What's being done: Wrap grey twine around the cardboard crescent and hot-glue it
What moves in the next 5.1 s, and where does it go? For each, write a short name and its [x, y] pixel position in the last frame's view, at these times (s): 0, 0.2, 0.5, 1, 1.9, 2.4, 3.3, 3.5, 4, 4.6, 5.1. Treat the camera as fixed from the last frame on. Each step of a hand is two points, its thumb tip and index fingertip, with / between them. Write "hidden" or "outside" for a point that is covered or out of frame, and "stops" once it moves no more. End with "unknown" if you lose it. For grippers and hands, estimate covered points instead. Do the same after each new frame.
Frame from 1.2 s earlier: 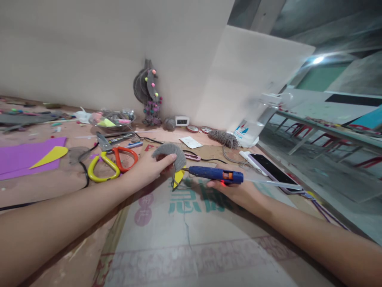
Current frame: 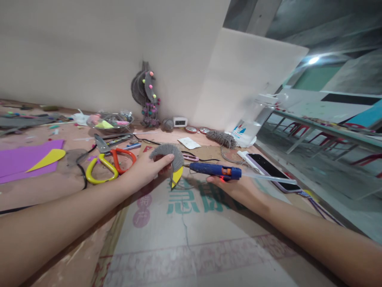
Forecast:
blue hot glue gun: [216, 171] [216, 170] [216, 166] [209, 128] [202, 133] stops
right hand: [208, 176]/[207, 169] [207, 175]/[206, 168] [209, 170]/[210, 171] [207, 134]/[209, 135] [188, 175]/[187, 171] [185, 185]/[183, 182] [192, 170]/[191, 174] [193, 170]/[192, 173] [199, 164]/[192, 155] [188, 175]/[190, 170] [189, 172]/[189, 169]

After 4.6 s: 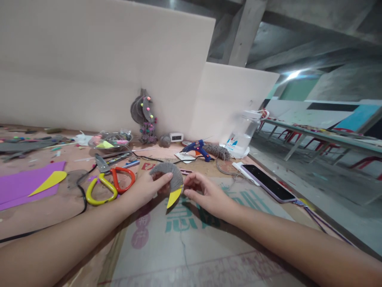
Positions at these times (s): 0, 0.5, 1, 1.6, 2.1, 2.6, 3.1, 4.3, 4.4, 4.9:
left hand: [172, 174]/[171, 180] [173, 177]/[172, 181] [174, 178]/[169, 187] [176, 182]/[175, 186] [178, 186]/[173, 186] [176, 186]/[183, 178] [174, 183]/[177, 182] [175, 186]/[177, 183] stops
right hand: [184, 191]/[185, 186] [185, 187]/[185, 184] [186, 187]/[187, 190] [191, 178]/[187, 186] [189, 179]/[190, 186] [189, 180]/[188, 190] [199, 171]/[194, 168] [187, 186]/[187, 191] stops

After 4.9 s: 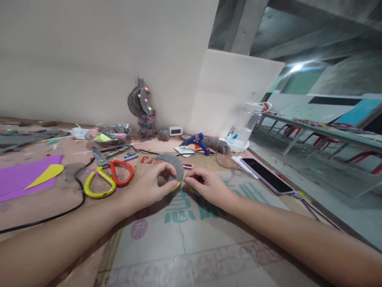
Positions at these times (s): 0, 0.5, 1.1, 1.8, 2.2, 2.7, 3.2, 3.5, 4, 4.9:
left hand: [175, 182]/[175, 177] [171, 176]/[174, 176] [175, 179]/[178, 178] [176, 174]/[171, 182] stops
right hand: [186, 179]/[186, 184] [186, 179]/[185, 184] [186, 175]/[186, 180] [186, 175]/[183, 183] [186, 179]/[185, 182] [186, 178]/[186, 182] [187, 174]/[184, 176] [187, 176]/[185, 179] [183, 184]/[182, 182] [188, 174]/[185, 179]

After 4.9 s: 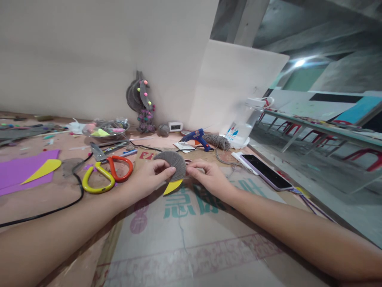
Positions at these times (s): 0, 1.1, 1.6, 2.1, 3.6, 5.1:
twine-wrapped yellow cardboard crescent: [178, 164] [177, 163] [178, 164] [179, 166] [177, 172] [175, 170]
small pink thread snips: [188, 161] [188, 161] [188, 161] [188, 161] [189, 162] [188, 177]
right hand: [188, 169]/[186, 174] [186, 174]/[186, 180] [192, 164]/[186, 163] [186, 172]/[189, 179] [197, 166]/[188, 162] [191, 184]/[189, 175]

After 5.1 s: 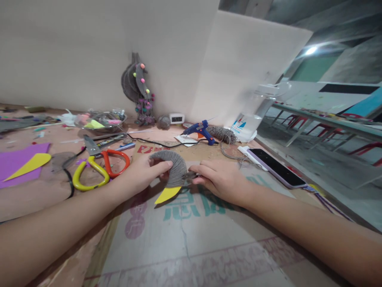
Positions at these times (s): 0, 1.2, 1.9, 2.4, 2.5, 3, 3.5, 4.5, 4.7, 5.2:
small pink thread snips: [191, 175] [190, 175] [190, 176] [189, 178] [190, 178] [192, 173] [200, 170] [203, 165] [203, 166] [201, 169]
left hand: [173, 163]/[171, 169] [176, 168]/[180, 169] [175, 168]/[179, 170] [175, 170]/[179, 171] [175, 170]/[178, 171] [176, 168]/[178, 170] [179, 167]/[179, 175] [182, 171]/[171, 182] [182, 172]/[172, 182] [177, 162]/[172, 178]
right hand: [194, 181]/[192, 171] [195, 180]/[191, 171] [194, 182]/[191, 172] [194, 184]/[192, 174] [193, 184]/[191, 174] [195, 179]/[192, 168] [188, 175]/[189, 181] [191, 169]/[192, 177] [190, 170]/[191, 177] [189, 174]/[191, 180]

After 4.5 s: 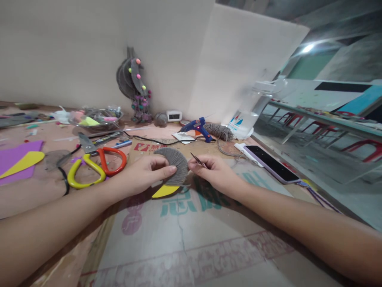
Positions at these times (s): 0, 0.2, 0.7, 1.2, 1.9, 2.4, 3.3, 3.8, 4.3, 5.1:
twine-wrapped yellow cardboard crescent: [178, 163] [179, 163] [177, 165] [179, 165] [175, 157] [175, 157] [177, 155] [170, 152] [170, 151] [165, 150]
blue hot glue gun: [196, 127] [196, 127] [196, 127] [196, 127] [196, 127] [196, 127] [196, 127] [196, 127] [195, 125] [219, 132]
small pink thread snips: [199, 162] [200, 162] [198, 165] [199, 164] [194, 153] [197, 153] stops
left hand: [178, 168]/[168, 179] [179, 169]/[169, 178] [173, 159]/[169, 174] [177, 167]/[171, 178] [174, 161]/[163, 173] [175, 162]/[164, 173] [169, 157]/[175, 170] [166, 154]/[161, 164] [167, 153]/[166, 157] [163, 152]/[159, 155]
right hand: [188, 165]/[189, 173] [187, 167]/[188, 174] [186, 171]/[188, 177] [187, 170]/[188, 175] [197, 155]/[190, 145] [186, 167]/[183, 169] [189, 165]/[183, 166] [207, 143]/[202, 138] [196, 133]/[199, 130] [208, 143]/[206, 144]

